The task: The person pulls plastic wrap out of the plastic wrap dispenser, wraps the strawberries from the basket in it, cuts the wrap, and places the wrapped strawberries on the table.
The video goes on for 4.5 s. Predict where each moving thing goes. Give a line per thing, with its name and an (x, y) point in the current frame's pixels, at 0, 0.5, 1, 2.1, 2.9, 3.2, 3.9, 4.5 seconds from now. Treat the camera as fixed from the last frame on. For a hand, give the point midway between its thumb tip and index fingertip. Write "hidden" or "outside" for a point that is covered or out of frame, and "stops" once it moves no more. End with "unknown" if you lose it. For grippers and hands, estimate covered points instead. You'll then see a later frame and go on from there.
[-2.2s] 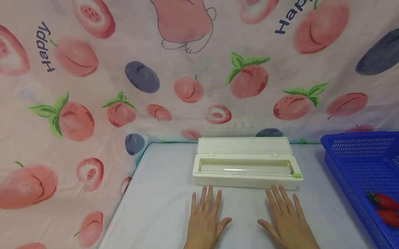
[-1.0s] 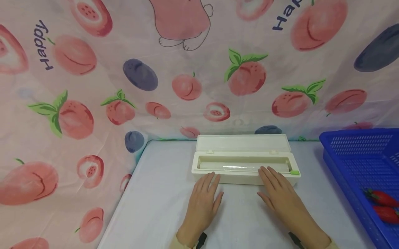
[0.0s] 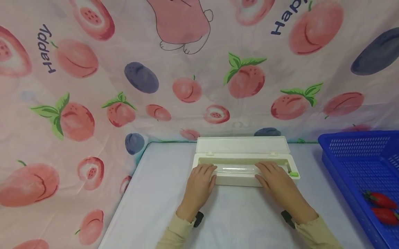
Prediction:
left hand: (217, 171) (216, 170) (216, 172) (215, 171) (213, 163) (213, 162) (211, 168) (210, 164)
right hand: (256, 170) (256, 171) (257, 174) (258, 173) (258, 166) (256, 170) (267, 164) (272, 162)

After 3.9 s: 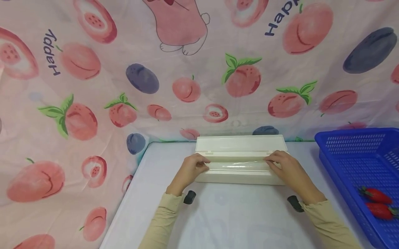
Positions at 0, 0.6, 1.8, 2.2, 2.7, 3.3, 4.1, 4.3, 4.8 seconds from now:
clear plastic wrap: (238, 165) (238, 163) (239, 157) (239, 157) (239, 155) (239, 153) (241, 151) (241, 152) (241, 156)
left hand: (210, 166) (209, 162) (204, 151) (204, 150) (202, 146) (199, 142) (198, 139) (197, 142) (194, 150)
right hand: (265, 162) (269, 159) (274, 149) (276, 148) (278, 145) (280, 140) (285, 138) (287, 142) (289, 149)

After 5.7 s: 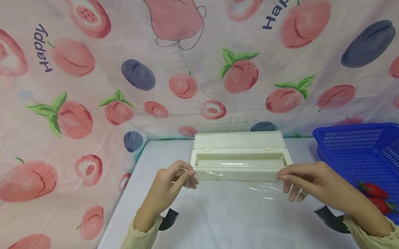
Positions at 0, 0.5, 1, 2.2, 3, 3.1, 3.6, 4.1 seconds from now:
clear plastic wrap: (238, 178) (238, 192) (238, 201) (239, 205) (238, 206) (238, 206) (239, 208) (240, 210)
left hand: (195, 174) (200, 191) (204, 202) (209, 216) (212, 223) (212, 222) (211, 215) (210, 221)
right hand: (281, 179) (277, 196) (273, 209) (269, 220) (272, 227) (269, 223) (269, 226) (272, 232)

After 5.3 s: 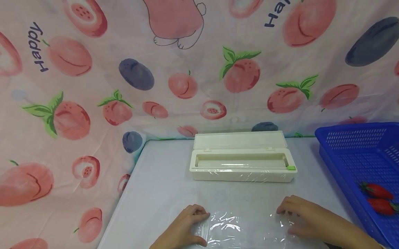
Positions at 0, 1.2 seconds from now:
right hand: (282, 224) (323, 191)

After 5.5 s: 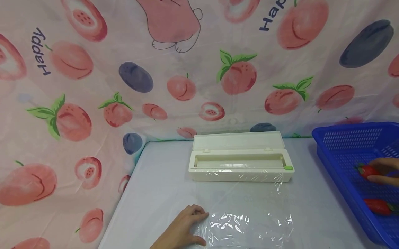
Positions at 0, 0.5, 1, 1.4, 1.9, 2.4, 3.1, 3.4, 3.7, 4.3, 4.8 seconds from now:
red strawberry: hidden (361, 164) (350, 162) (331, 166) (307, 170) (288, 176) (263, 195) (256, 203) (249, 212) (243, 219) (242, 221)

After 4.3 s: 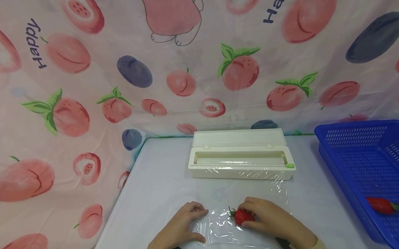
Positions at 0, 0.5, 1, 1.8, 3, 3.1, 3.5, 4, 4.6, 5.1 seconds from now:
left hand: (208, 225) (208, 224) (208, 224) (209, 225) (202, 241) (202, 242) (199, 242) (198, 238) (199, 220) (199, 208)
right hand: (240, 219) (237, 220) (238, 218) (268, 230) (283, 243) (284, 244) (286, 242) (281, 236) (280, 226) (280, 218)

